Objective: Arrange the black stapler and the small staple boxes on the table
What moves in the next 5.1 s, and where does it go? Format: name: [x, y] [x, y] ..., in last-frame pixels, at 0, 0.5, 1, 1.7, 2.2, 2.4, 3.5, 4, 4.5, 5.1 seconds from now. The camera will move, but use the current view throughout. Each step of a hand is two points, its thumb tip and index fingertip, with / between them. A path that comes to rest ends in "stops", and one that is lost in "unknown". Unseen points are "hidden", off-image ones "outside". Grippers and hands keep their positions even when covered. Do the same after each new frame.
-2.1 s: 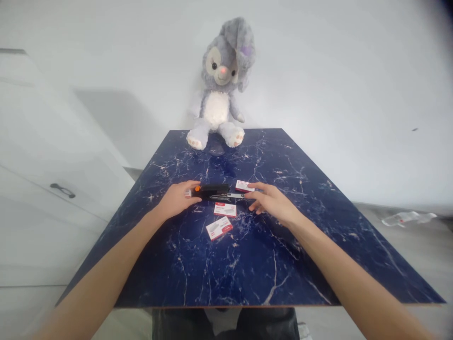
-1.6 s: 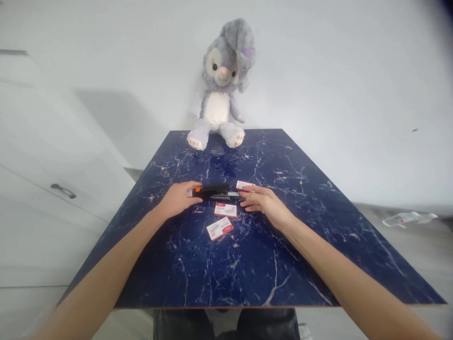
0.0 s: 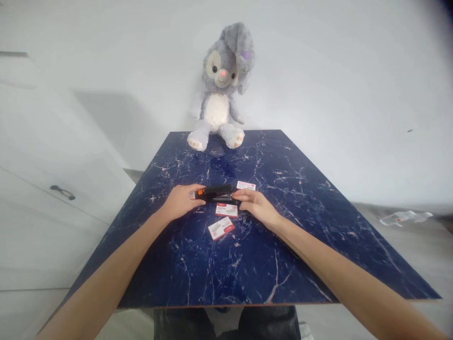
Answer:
small white staple box with dark picture: [193, 195] [193, 195] [193, 195] [193, 195] [190, 196] [195, 199] [189, 199] [204, 211] [209, 203] [207, 200]
red and white staple box: [221, 229] [221, 229] [220, 228] [227, 214] [226, 213] [226, 212] hidden hidden hidden hidden
red and white staple box: [226, 210] [226, 210] [227, 210] [229, 220] [225, 220] [227, 220] hidden hidden [230, 216] [226, 206]
red and white staple box: [246, 187] [246, 187] [246, 187] [246, 187] [246, 187] [248, 187] [227, 209] [233, 210] [232, 206] [226, 197]
left hand: [203, 201]/[206, 190] [204, 201]/[206, 189] [215, 234]/[220, 214] [221, 219]/[223, 213] [195, 202]/[190, 194] [201, 208]/[198, 189] [188, 205]/[184, 197] [193, 216]/[193, 209] [199, 210]/[192, 202] [201, 208]/[200, 186]
right hand: [241, 208]/[234, 197] [241, 210]/[233, 198] [239, 217]/[236, 209] [238, 224]/[228, 201] [239, 214]/[232, 203] [251, 193]/[248, 181] [233, 219]/[231, 208] [238, 219]/[239, 209] [236, 216]/[237, 207] [234, 209]/[238, 193]

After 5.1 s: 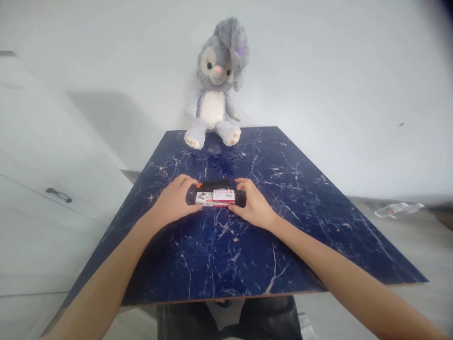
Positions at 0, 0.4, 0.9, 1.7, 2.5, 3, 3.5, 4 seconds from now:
right hand: [232, 207]/[235, 191] [231, 209]/[233, 191] [237, 203]/[236, 193] [226, 204]/[235, 178] [231, 210]/[232, 178] [232, 211]/[226, 188] [231, 212]/[236, 178] [230, 212]/[237, 177]

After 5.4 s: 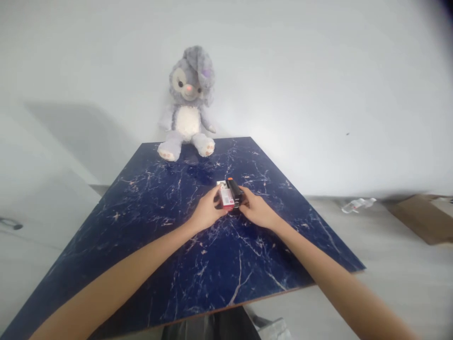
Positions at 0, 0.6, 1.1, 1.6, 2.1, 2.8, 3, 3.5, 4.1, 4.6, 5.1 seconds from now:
black stapler with orange button: [235, 189] [277, 174] [272, 171] [272, 171] [272, 171] [272, 171] [272, 171] [242, 175] [161, 183] [161, 191] [159, 190]
small white staple box with dark picture: [222, 185] [260, 171] [257, 171] [257, 171] [257, 171] [257, 171] [257, 171] [232, 176] [150, 187] [148, 184] [149, 183]
red and white staple box: [227, 196] [270, 179] [267, 179] [267, 179] [267, 179] [267, 179] [267, 179] [242, 183] [160, 197] [154, 194] [152, 195]
left hand: [231, 210]/[226, 185] [268, 191]/[263, 172] [190, 192]/[193, 187] [195, 195]/[200, 194] [195, 195]/[199, 194] [175, 190]/[176, 178] [142, 190]/[133, 177] [134, 189]/[117, 177] [166, 210]/[155, 185] [159, 206]/[149, 184] [156, 204]/[151, 186]
right hand: [243, 205]/[235, 186] [287, 186]/[288, 170] [243, 191]/[241, 179] [213, 196]/[208, 193] [213, 196]/[207, 193] [246, 176]/[240, 175] [279, 162]/[278, 163] [246, 171]/[245, 175] [159, 182]/[167, 189] [165, 183]/[166, 189] [164, 186]/[165, 186]

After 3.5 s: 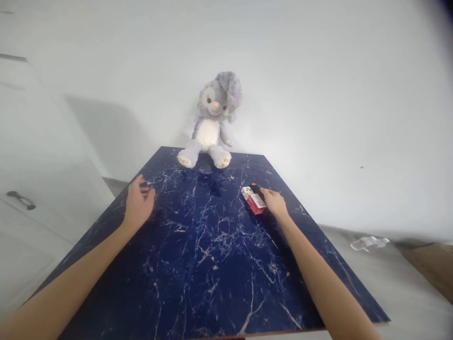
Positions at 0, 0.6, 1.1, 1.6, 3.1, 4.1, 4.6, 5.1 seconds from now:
black stapler with orange button: [258, 193] [181, 188] [180, 196] [180, 195] [178, 188] stops
small white staple box with dark picture: [247, 192] [171, 190] [169, 187] stops
red and white staple box: [258, 201] [176, 202] [171, 198] [170, 198] [151, 189] [146, 191] [164, 206] [169, 201]
left hand: [154, 190]/[141, 176] [180, 216]/[174, 189] [174, 210]/[167, 187] [173, 208]/[170, 189] [156, 190]/[144, 180] [150, 190]/[141, 184] [164, 212]/[166, 201] [168, 206]/[168, 192]
right hand: [263, 189]/[259, 193] [178, 187]/[184, 195] [184, 189]/[183, 194] [183, 191]/[183, 192] [168, 214]/[165, 202] [168, 208]/[159, 204] [185, 191]/[184, 181] [184, 192]/[185, 181]

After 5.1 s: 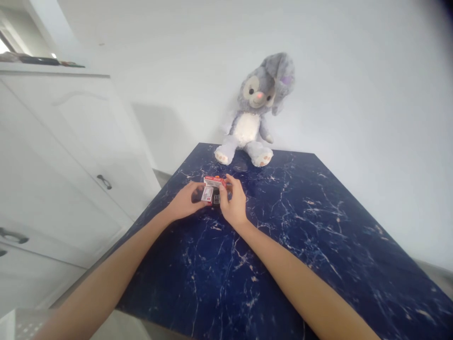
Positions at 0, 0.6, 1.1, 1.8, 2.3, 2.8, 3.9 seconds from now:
black stapler with orange button: [217, 195] [219, 188] [226, 184] [235, 185] [243, 190] [244, 188] [244, 187]
red and white staple box: [215, 181] [208, 190] [210, 191] hidden hidden hidden hidden
left hand: [206, 199]/[206, 185] [201, 188]/[204, 184] [209, 188]/[213, 182] [239, 190]/[224, 178] [247, 184]/[226, 182] [250, 185]/[232, 184] [251, 187]/[230, 182]
right hand: [224, 187]/[224, 175] [217, 197]/[219, 181] [235, 192]/[235, 193] [236, 193]/[241, 195] [239, 193]/[243, 195] [244, 194]/[247, 196] [246, 198]/[246, 188]

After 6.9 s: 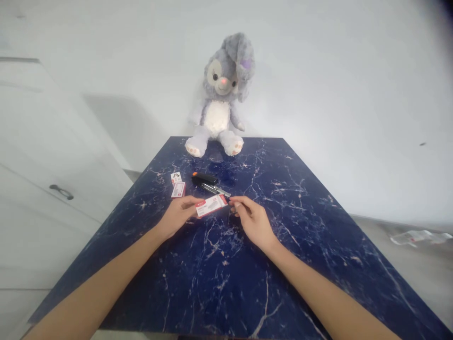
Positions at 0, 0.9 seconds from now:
right hand: [236, 204]/[229, 203] [244, 201]/[240, 195]

